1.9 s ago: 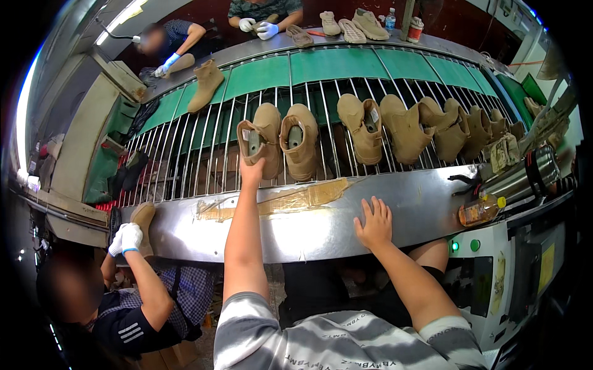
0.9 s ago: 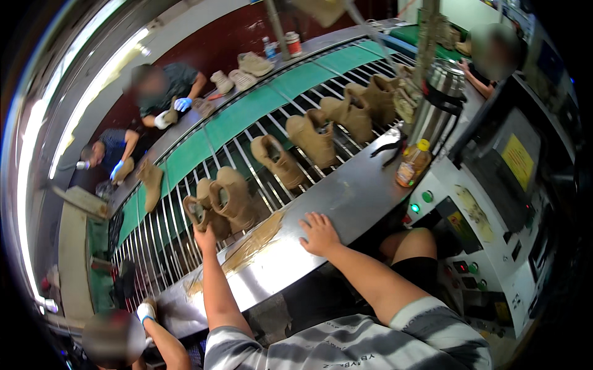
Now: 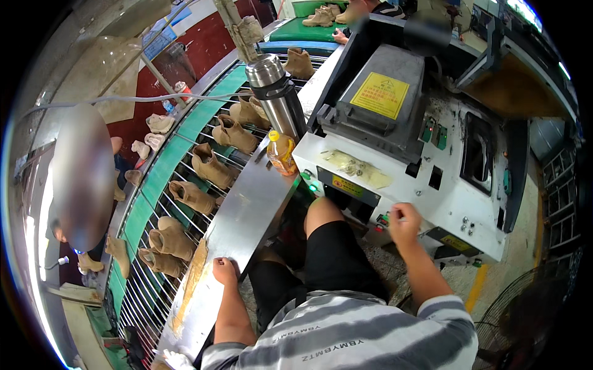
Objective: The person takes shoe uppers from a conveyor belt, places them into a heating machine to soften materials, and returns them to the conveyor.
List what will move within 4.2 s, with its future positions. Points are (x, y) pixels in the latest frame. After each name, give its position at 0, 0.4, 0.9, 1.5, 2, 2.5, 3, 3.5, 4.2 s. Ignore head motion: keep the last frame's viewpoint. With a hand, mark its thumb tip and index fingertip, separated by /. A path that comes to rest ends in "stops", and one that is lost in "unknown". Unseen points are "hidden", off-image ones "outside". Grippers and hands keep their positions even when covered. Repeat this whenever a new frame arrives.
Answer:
tan suede boot: hidden hidden hidden hidden hidden (381, 106) (389, 105) (389, 106) (266, 186)
left hand: (223, 259)/(223, 261) (224, 258)/(223, 261) (226, 262)/(224, 265) (228, 263)/(226, 265) (230, 260)/(229, 262) (229, 259)/(229, 261) (229, 263)/(229, 263) (233, 260)/(231, 261) (289, 231)/(295, 202)
right hand: (393, 208)/(394, 210) (418, 202)/(420, 191) (431, 206)/(431, 201) (429, 202)/(427, 197) (424, 190)/(426, 188) (418, 182)/(424, 173) (379, 94)/(408, 90) (386, 85)/(402, 80) (338, 161)/(326, 138)

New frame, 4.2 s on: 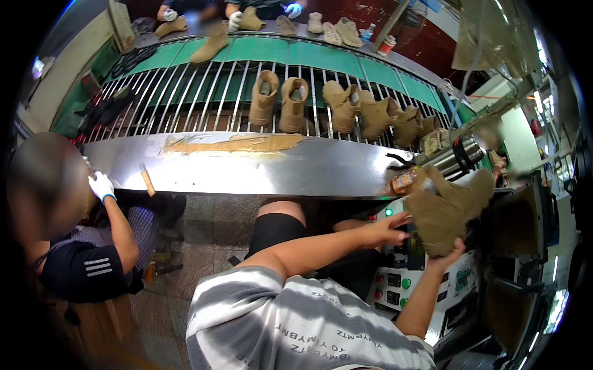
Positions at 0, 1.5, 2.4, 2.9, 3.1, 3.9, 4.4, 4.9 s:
tan suede boot: (445, 211) (249, 100) stops
tan suede boot: hidden (172, 94) (172, 97) (195, 116) (252, 157) (460, 316) (461, 321) (466, 321)
left hand: (402, 234)/(409, 220) (225, 121)/(210, 111) (164, 117)/(160, 99) (174, 138)/(171, 124) (218, 186)/(239, 169) (288, 172)/(290, 172) (283, 168)/(284, 169) (310, 185)/(307, 185)
right hand: (457, 240)/(459, 222) (302, 168)/(306, 163) (244, 170)/(248, 170) (242, 161)/(242, 160) (264, 149)/(247, 147) (463, 322)/(476, 326) (473, 313)/(480, 323) (462, 318)/(464, 323)

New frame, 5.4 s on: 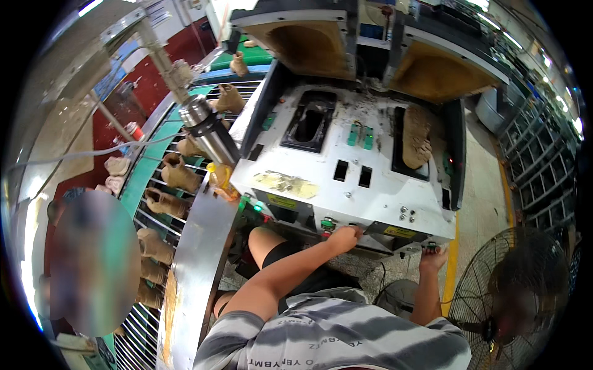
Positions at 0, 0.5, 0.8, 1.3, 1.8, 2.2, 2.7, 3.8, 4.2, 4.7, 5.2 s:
tan suede boot: (110, 314) (110, 314) (110, 314) (110, 314) (109, 312) (114, 317) (172, 328) (242, 238) (243, 235) (257, 205) (333, 104)
left hand: (358, 241)/(358, 241) (226, 285)/(226, 282) (207, 340)/(209, 339) (141, 328)/(142, 330) (120, 313)/(117, 325) (125, 324)/(126, 327) (180, 355)/(178, 342) (224, 263)/(229, 259) (237, 254)/(244, 243) (243, 239)/(244, 230) (206, 267)/(206, 269)
right hand: (446, 249)/(437, 251) (283, 250)/(288, 256) (203, 284)/(206, 280) (171, 316)/(172, 313) (170, 317)/(170, 314) (171, 317)/(171, 315) (153, 302)/(156, 315) (260, 235)/(261, 206) (254, 246)/(255, 195) (265, 209)/(274, 166) (329, 87)/(343, 79)

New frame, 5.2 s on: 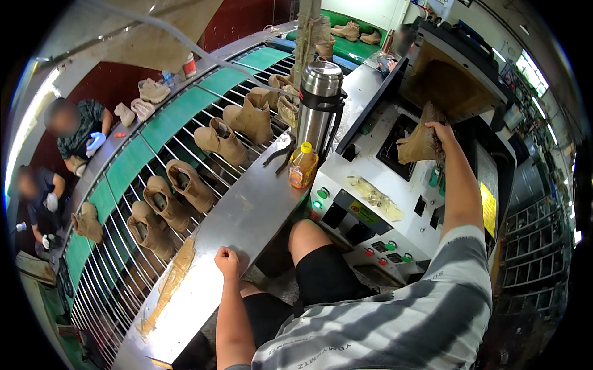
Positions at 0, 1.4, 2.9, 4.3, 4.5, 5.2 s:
tan suede boot: hidden (476, 211) (432, 211) (139, 248) (143, 244) (143, 244)
tan suede boot: (88, 223) (88, 223) (88, 223) (88, 223) (88, 223) (92, 211)
left hand: (230, 252)/(231, 254) (282, 213)/(286, 210) (297, 268)/(297, 256) (154, 259)/(143, 260) (143, 270)/(140, 263) (101, 212)/(92, 214)
right hand: (429, 124)/(438, 121) (414, 196)/(421, 188) (406, 228)/(418, 219) (191, 248)/(196, 245) stops

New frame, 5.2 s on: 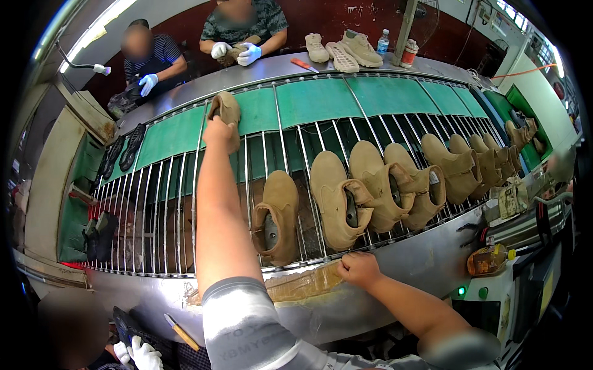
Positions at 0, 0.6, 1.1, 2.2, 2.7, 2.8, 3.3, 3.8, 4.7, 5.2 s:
tan suede boot: (544, 302) (544, 302) (544, 302) (544, 302) (544, 302) (544, 302) (544, 302) (544, 302) (544, 302) (539, 289)
tan suede boot: (225, 118) (210, 290) outside hidden hidden hidden hidden hidden hidden hidden
left hand: (233, 127)/(217, 120) (193, 236)/(183, 240) outside outside (442, 346)/(437, 343) (442, 345)/(437, 342) (440, 342)/(435, 339) (444, 351)/(440, 347) (399, 284)/(394, 284) (375, 287)/(370, 287)
right hand: (342, 264)/(349, 267) (329, 259)/(335, 258) (365, 340)/(334, 337) unknown

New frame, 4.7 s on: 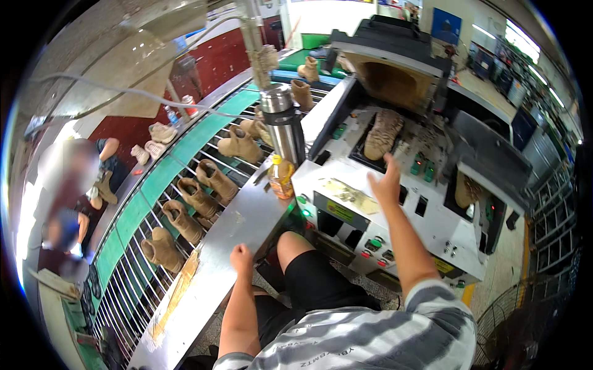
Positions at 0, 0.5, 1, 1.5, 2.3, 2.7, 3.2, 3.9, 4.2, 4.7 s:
tan suede boot: (383, 134) (383, 136) (378, 154) (194, 249) (157, 258) stops
left hand: (243, 246)/(244, 248) (227, 259)/(229, 261) (228, 254)/(230, 256) (189, 290)/(191, 267) (162, 263)/(149, 263) (180, 273)/(170, 276) (196, 258)/(182, 258) (196, 257)/(184, 255) (197, 259)/(185, 253) (197, 257)/(190, 253)
right hand: (370, 174)/(387, 156) (377, 129)/(399, 113) (365, 177)/(387, 162) (217, 270)/(217, 255) (274, 249)/(286, 236) stops

